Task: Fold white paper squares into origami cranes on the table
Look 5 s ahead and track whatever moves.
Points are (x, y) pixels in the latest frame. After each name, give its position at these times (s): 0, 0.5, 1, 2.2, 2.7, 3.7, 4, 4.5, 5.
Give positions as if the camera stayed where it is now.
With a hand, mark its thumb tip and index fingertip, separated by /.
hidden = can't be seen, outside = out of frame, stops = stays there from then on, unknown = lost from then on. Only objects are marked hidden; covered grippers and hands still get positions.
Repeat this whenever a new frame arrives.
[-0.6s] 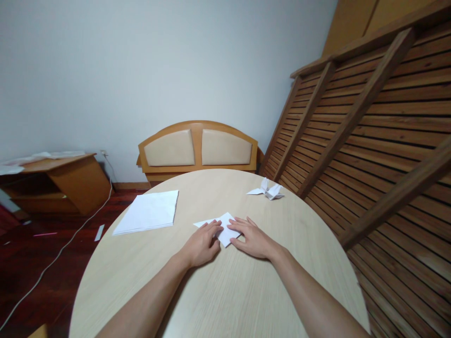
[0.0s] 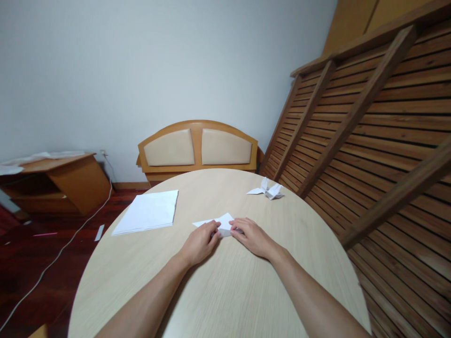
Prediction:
right hand: (231, 232)/(227, 230) (233, 230)/(225, 229) (224, 250)/(223, 224) (233, 233)/(233, 218) (234, 232)/(228, 218) (230, 237)/(222, 223) (230, 237)/(222, 224) (230, 237)/(221, 226) (234, 237)/(225, 225)

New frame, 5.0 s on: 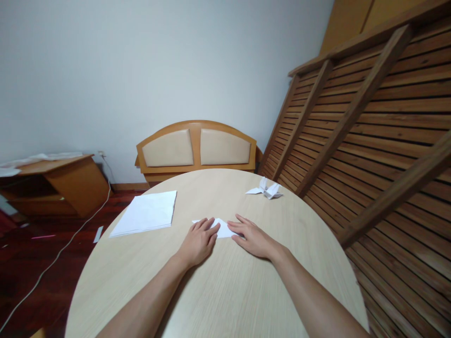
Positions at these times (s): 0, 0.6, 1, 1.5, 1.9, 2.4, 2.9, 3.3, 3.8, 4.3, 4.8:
left hand: (215, 235)/(221, 225) (212, 232)/(216, 222) (210, 229)/(211, 220) (223, 240)/(223, 227) (221, 241)/(222, 225) (221, 242)/(222, 224) (223, 245)/(223, 224) (222, 244)/(225, 229) (223, 244)/(224, 222) (220, 238)/(221, 221) (215, 237)/(221, 223)
right hand: (232, 237)/(223, 225) (234, 235)/(232, 237) (230, 245)/(229, 250) (225, 243)/(220, 239) (228, 251)/(221, 238) (225, 260)/(220, 236) (225, 254)/(220, 234) (224, 254)/(218, 234) (224, 245)/(219, 226) (224, 242)/(221, 225) (233, 239)/(223, 229)

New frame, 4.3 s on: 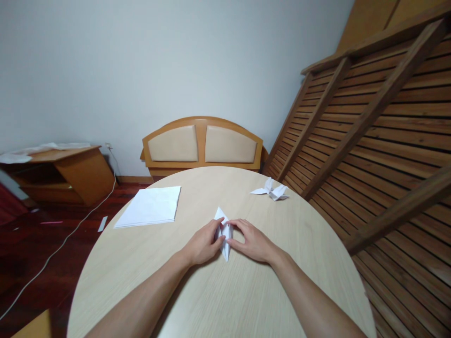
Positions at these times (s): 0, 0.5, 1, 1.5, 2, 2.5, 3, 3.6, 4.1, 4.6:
partly folded white origami paper: (225, 232) (226, 234) (227, 236) (228, 236) (229, 237) (231, 237) (232, 239) (229, 238) (227, 241) (225, 243)
left hand: (223, 237)/(225, 220) (219, 236)/(225, 223) (213, 240)/(224, 223) (217, 227)/(220, 225) (220, 226)/(216, 231) (221, 226)/(223, 231) (220, 230)/(224, 228) (221, 233)/(225, 226) (222, 236)/(223, 222) (219, 237)/(227, 222)
right hand: (228, 242)/(226, 225) (236, 240)/(227, 228) (239, 231)/(233, 231) (237, 223)/(236, 227) (236, 224)/(235, 226) (237, 224)/(237, 225) (238, 230)/(236, 226) (234, 225)/(235, 225) (231, 235)/(228, 231) (230, 241)/(224, 237)

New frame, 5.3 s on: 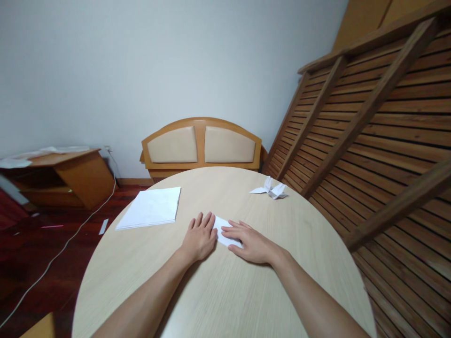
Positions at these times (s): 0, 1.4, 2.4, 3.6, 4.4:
left hand: (214, 230)/(214, 217) (222, 233)/(226, 218) (218, 232)/(218, 215) (224, 235)/(226, 230) (218, 233)/(228, 230)
right hand: (230, 249)/(219, 234) (223, 242)/(223, 221) (232, 231)/(230, 217) (228, 234)/(225, 234) (234, 230)/(226, 231)

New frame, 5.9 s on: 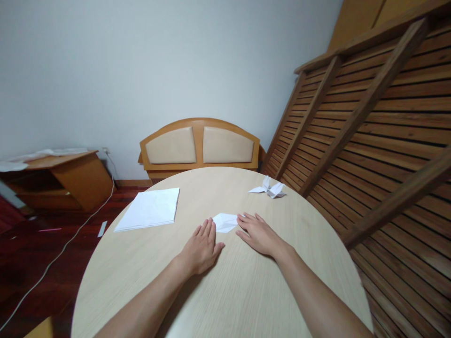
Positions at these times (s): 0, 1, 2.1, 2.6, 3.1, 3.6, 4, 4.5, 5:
partly folded white origami paper: (225, 223) (226, 223) (227, 234) (229, 229) (229, 228) (228, 225) (229, 226) (227, 225) (224, 224)
left hand: (223, 243)/(216, 225) (230, 245)/(229, 233) (223, 237)/(233, 229) (223, 244)/(232, 236) (226, 239)/(230, 234) (226, 235)/(232, 235) (226, 236)/(232, 235) (224, 248)/(229, 228) (225, 250)/(219, 230)
right hand: (236, 232)/(233, 220) (234, 232)/(228, 229) (236, 237)/(227, 236) (235, 237)/(228, 236) (231, 228)/(230, 231) (231, 231)/(226, 224) (229, 241)/(231, 216) (223, 248)/(222, 220) (221, 242)/(226, 218)

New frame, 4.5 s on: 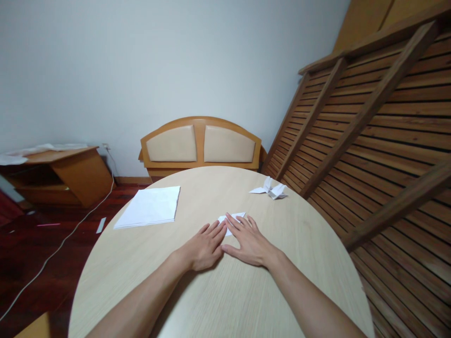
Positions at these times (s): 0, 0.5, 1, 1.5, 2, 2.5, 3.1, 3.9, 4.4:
partly folded white origami paper: (228, 225) (225, 224) (225, 224) (229, 225) (231, 226) (230, 226) (231, 227) (232, 234) (233, 235)
left hand: (224, 248)/(230, 228) (225, 250)/(219, 230) (220, 235)/(221, 215) (228, 236)/(226, 220) (230, 237)/(225, 220) (228, 238)/(225, 221) (220, 232)/(227, 224) (228, 229)/(227, 233) (223, 228)/(223, 225)
right hand: (223, 249)/(223, 220) (221, 243)/(227, 218) (223, 244)/(226, 219) (233, 235)/(233, 217) (245, 225)/(236, 214) (244, 223)/(235, 217) (243, 218)/(236, 218) (237, 230)/(231, 228) (236, 225)/(240, 233)

